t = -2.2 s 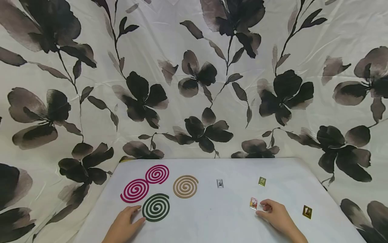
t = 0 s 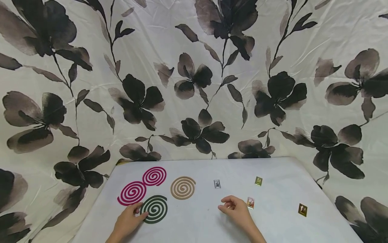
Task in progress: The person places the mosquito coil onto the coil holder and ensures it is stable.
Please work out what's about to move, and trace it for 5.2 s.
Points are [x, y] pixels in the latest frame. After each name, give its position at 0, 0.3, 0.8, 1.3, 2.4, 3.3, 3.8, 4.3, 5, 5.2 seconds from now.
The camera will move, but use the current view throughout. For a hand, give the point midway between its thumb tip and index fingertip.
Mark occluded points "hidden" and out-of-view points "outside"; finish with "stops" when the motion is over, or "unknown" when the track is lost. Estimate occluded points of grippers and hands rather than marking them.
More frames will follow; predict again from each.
green mosquito coil: [154, 209] [154, 209] [154, 209] [154, 209] [159, 212] [164, 215] [171, 209] [174, 207] [180, 206] [181, 205]
left hand: [141, 206] [142, 207] [142, 207] [143, 208] [146, 210] [149, 211] [156, 207] [159, 204] [166, 202] [166, 202]
right hand: [214, 202] [207, 203] [194, 205] [181, 211] [171, 216] [171, 215] [176, 207] [179, 202] [186, 200] [186, 200]

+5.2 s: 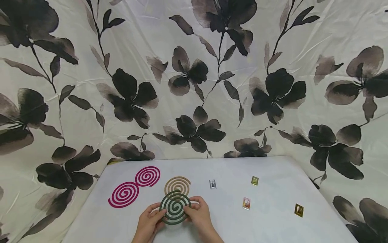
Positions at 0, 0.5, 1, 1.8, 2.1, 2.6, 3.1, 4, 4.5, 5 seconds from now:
green mosquito coil: [175, 207] [180, 205] [186, 199] [197, 191] [199, 187] [205, 179] [209, 175] [212, 174] [212, 175] [212, 177]
left hand: [159, 204] [164, 201] [170, 196] [182, 187] [184, 183] [191, 176] [196, 171] [200, 169] [201, 171] [201, 174]
right hand: [180, 201] [184, 199] [190, 195] [200, 185] [202, 181] [208, 175] [212, 172] [214, 171] [214, 172] [213, 174]

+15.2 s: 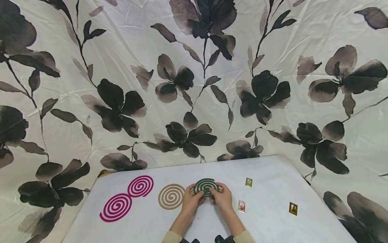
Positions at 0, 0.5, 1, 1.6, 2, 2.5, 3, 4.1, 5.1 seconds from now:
left hand: [194, 187] [192, 192] [189, 197] [190, 205] [189, 211] [180, 213] [172, 211] [158, 197] [156, 187]
right hand: [207, 185] [207, 188] [204, 193] [198, 197] [192, 202] [184, 206] [180, 205] [175, 198] [174, 197]

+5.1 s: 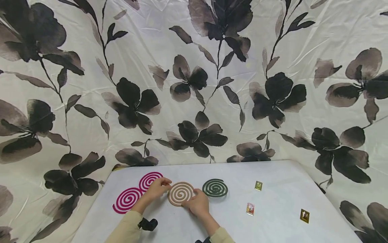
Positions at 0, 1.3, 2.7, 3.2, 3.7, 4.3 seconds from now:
tan mosquito coil: [181, 194] [178, 194] [183, 192] [190, 194] [198, 195] [207, 197]
left hand: [166, 184] [167, 185] [171, 187] [177, 189] [185, 190] [194, 192]
right hand: [183, 195] [181, 197] [187, 191] [192, 191] [198, 191] [208, 192]

